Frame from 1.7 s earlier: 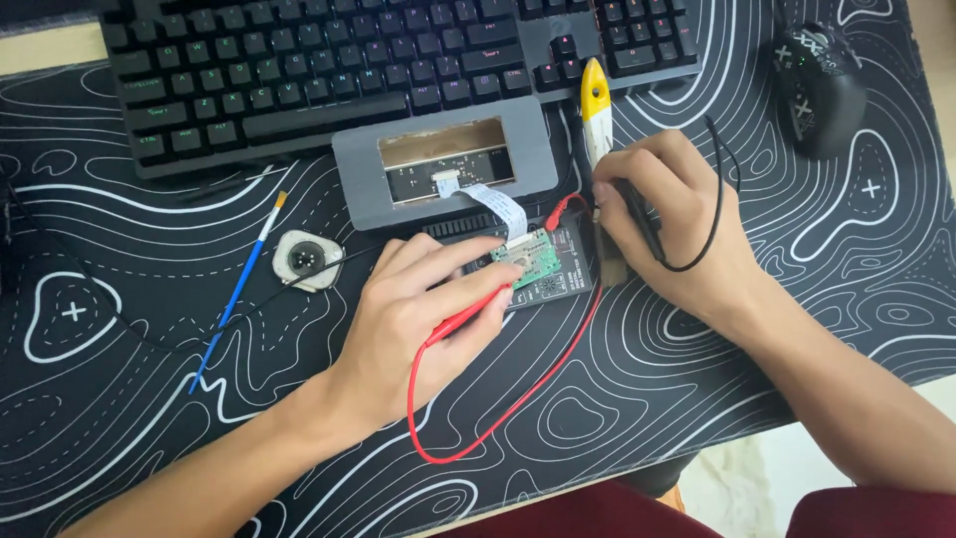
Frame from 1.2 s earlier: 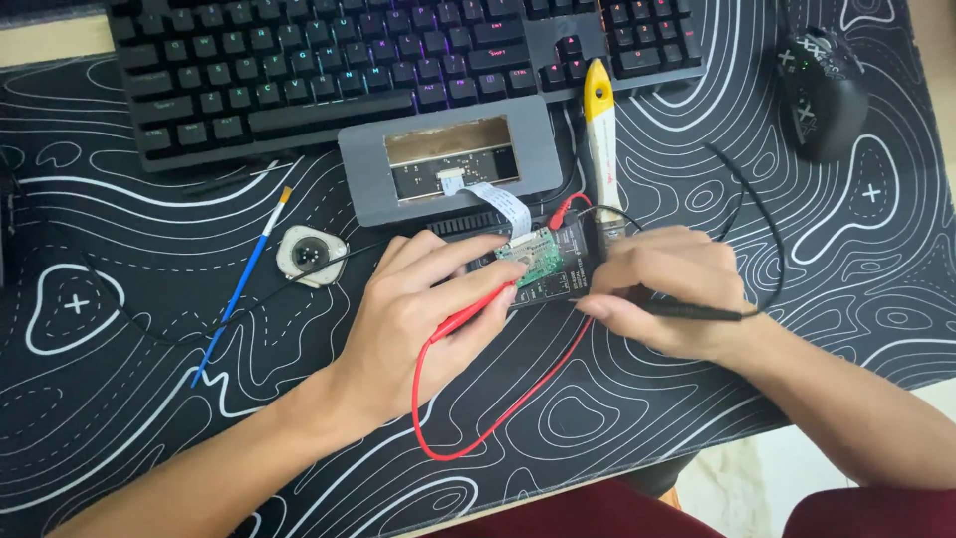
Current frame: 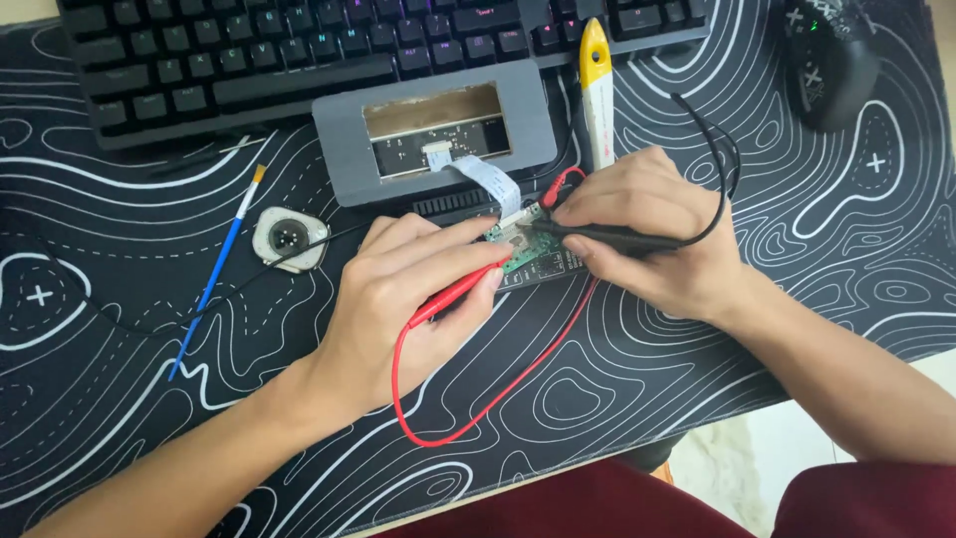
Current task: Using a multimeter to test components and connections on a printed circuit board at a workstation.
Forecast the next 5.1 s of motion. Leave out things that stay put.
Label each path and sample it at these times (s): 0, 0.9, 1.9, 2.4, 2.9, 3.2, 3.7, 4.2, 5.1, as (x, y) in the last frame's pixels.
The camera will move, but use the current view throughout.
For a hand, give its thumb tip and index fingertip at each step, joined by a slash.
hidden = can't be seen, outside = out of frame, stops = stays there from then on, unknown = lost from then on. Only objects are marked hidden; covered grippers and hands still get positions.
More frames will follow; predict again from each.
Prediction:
red multimeter probe: (450, 294) (458, 292) (456, 294) (457, 294) (458, 293) (461, 293) (459, 295) (449, 293) (417, 284)
left hand: (496, 269)/(507, 255) (500, 270)/(509, 256) (501, 276)/(508, 259) (502, 275)/(509, 261) (505, 276)/(513, 259) (505, 278)/(513, 258) (505, 276)/(513, 262) (497, 272)/(506, 258) (470, 289)/(491, 266)

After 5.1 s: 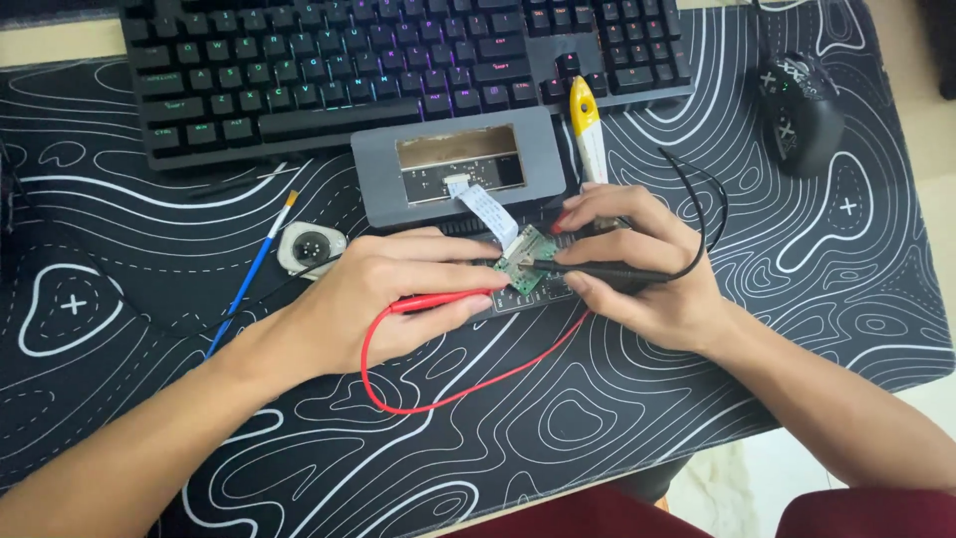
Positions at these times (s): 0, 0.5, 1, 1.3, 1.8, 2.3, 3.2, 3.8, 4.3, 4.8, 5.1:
red multimeter probe: (436, 300) (449, 306) (468, 328) (466, 326) (466, 326) (462, 303) (477, 294) (459, 296) (460, 303) stops
black multimeter probe: (606, 271) (605, 268) (851, 113) (837, 91) (836, 95) (803, 147) (593, 250) (595, 262) (593, 268) (589, 272) (769, 190)
small green circuit board with ribbon cable: (527, 259) (530, 259) (535, 258) (533, 255) (532, 254) (536, 255) (552, 263) (538, 269) stops
black computer mouse with X markings: (801, 114) (801, 114) (801, 114) (805, 100) (803, 87) (817, 102) stops
left hand: (485, 307)/(505, 286) (500, 299)/(514, 275) (518, 323)/(521, 301) (513, 321)/(520, 296) (513, 320)/(517, 295) (503, 295)/(510, 270) (525, 297)/(531, 271) (510, 286)/(516, 273) (512, 292)/(524, 281) stops
right hand: (568, 277)/(562, 259) (569, 276)/(562, 257) (835, 103)/(851, 139) (787, 126)/(832, 111) (803, 117)/(828, 114) (720, 146)/(780, 166) (537, 294)/(594, 266) (529, 291)/(590, 264) (530, 290)/(591, 270) (533, 290)/(589, 272) (785, 178)/(742, 188)

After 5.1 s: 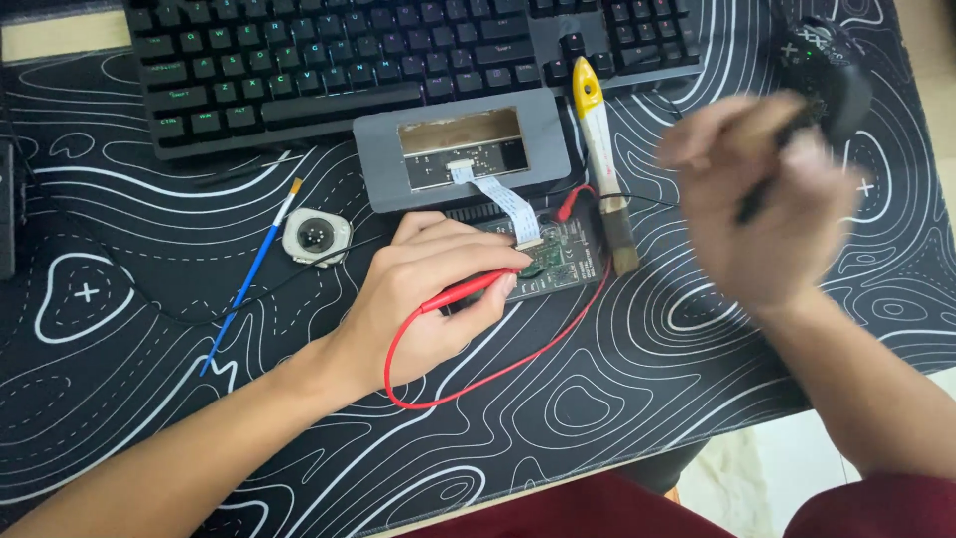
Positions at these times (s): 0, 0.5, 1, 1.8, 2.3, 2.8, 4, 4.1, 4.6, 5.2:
black multimeter probe: (772, 167) (664, 264) (617, 285) (610, 275) (611, 277) (610, 276) (611, 275) (611, 275) (610, 275) (620, 268)
right hand: (789, 155)/(744, 167) (599, 290)/(605, 265) (567, 295)/(561, 276) (557, 285)/(556, 276) (557, 285)/(556, 276) (558, 286)/(556, 275) (558, 288)/(556, 276) (559, 288)/(554, 276) (558, 286)/(556, 275) (563, 279)/(565, 274)

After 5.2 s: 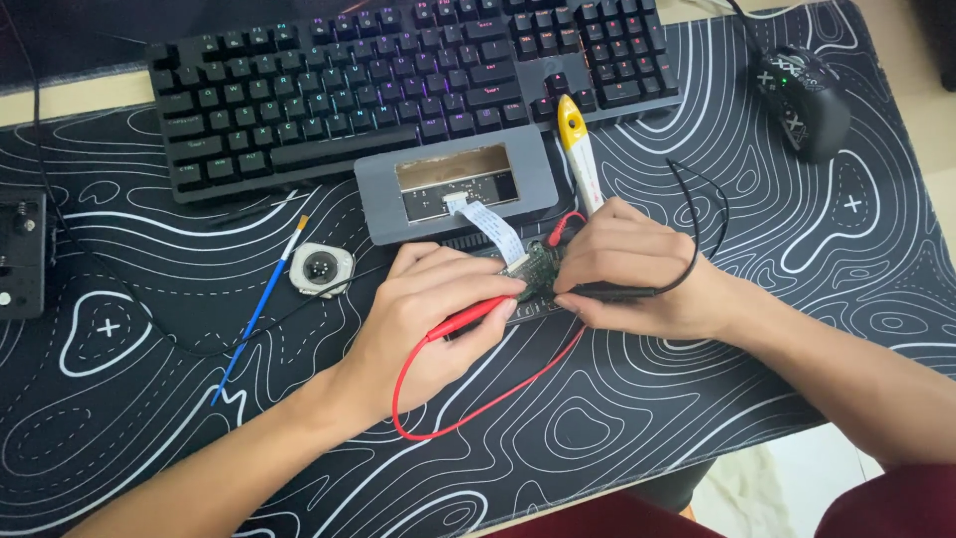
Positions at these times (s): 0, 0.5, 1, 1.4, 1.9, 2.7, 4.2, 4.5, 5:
black multimeter probe: (609, 290) (606, 290) (610, 296) (610, 293) (610, 289) (605, 289) (676, 225) (636, 235) (621, 262)
right hand: (556, 303)/(558, 297) (561, 309)/(551, 288) (560, 312)/(554, 293) (560, 308)/(556, 292) (559, 310)/(554, 285) (554, 304)/(549, 285) (620, 253)/(614, 243) (595, 255)/(591, 230) (577, 285)/(571, 260)

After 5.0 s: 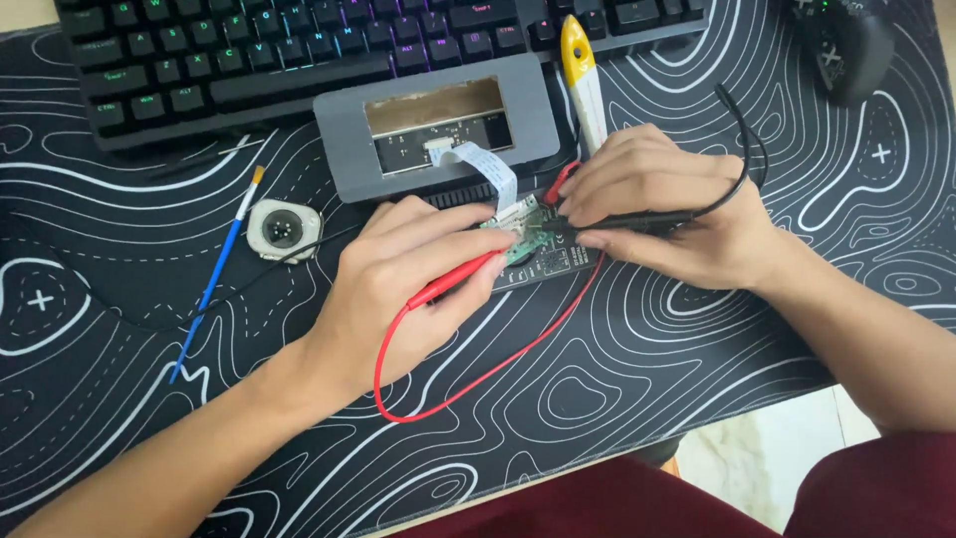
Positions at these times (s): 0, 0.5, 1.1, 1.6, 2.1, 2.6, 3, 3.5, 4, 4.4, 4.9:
red multimeter probe: (450, 278) (446, 279) (449, 279) (448, 279) (457, 273) (461, 294) (456, 282) (412, 330) (446, 273) (447, 280) (450, 326)
black multimeter probe: (630, 221) (626, 212) (624, 212) (625, 215) (638, 202) (630, 203) (602, 158) (571, 192) (574, 196) (576, 197) (572, 189)
small green circuit board with ribbon cable: (521, 230) (522, 232) (522, 233) (521, 228) (532, 228) (530, 243) (534, 239) (533, 242) (541, 250) stops
left hand: (501, 254)/(511, 239) (497, 257)/(505, 245) (499, 259)/(508, 244) (495, 259)/(513, 243) (502, 251)/(520, 236) (516, 282)/(515, 241) (511, 269)/(513, 239) (428, 239)/(457, 213) (443, 217)/(422, 219) (409, 219)/(432, 198) (440, 238)/(457, 244)
right hand: (579, 247)/(572, 219) (576, 232)/(570, 207) (580, 233)/(574, 212) (576, 238)/(566, 213) (588, 229)/(583, 202) (584, 235)/(580, 208) (613, 196)/(572, 192) (565, 254)/(557, 231) (560, 270)/(562, 233) (563, 271)/(563, 231) (560, 274)/(553, 228)

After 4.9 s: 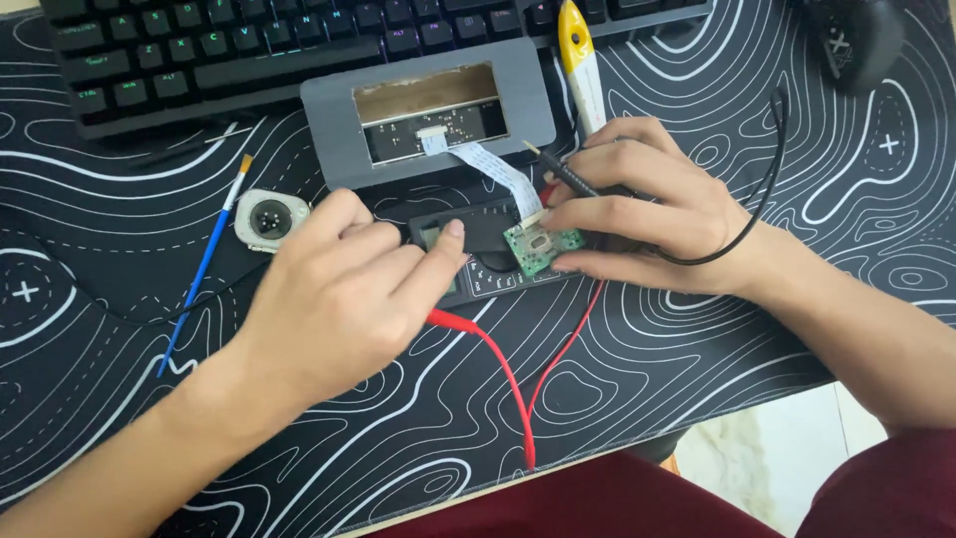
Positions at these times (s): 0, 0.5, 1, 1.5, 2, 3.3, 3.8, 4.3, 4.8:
red multimeter probe: (442, 318) (453, 290) (448, 288) (488, 274) (495, 282) (462, 247) (469, 319) (449, 310) (437, 302)
black multimeter probe: (569, 178) (576, 163) (576, 158) (573, 155) (570, 160) (566, 174) (566, 186) (568, 193) (563, 194)
small green circuit board with ribbon cable: (542, 244) (542, 224) (541, 219) (543, 219) (539, 222) (542, 232) (534, 239) (532, 237) (526, 232)
black digital multimeter: (494, 250) (491, 235) (488, 235) (490, 235) (488, 241) (500, 265) (491, 253) (476, 223) (472, 223)
left hand: (433, 228)/(450, 234) (439, 208)/(456, 207) (413, 202)/(446, 209) (510, 235)/(472, 226) (510, 239)/(474, 228) (456, 211)/(416, 244) (506, 319)/(463, 239) (514, 298)/(466, 205) (465, 250)/(457, 214)
right hand: (556, 265)/(549, 217) (559, 246)/(549, 204) (561, 239)/(547, 194) (563, 241)/(548, 190) (560, 241)/(545, 191) (566, 253)/(543, 210) (557, 257)/(538, 215) (551, 255)/(539, 216) (536, 255)/(532, 215)

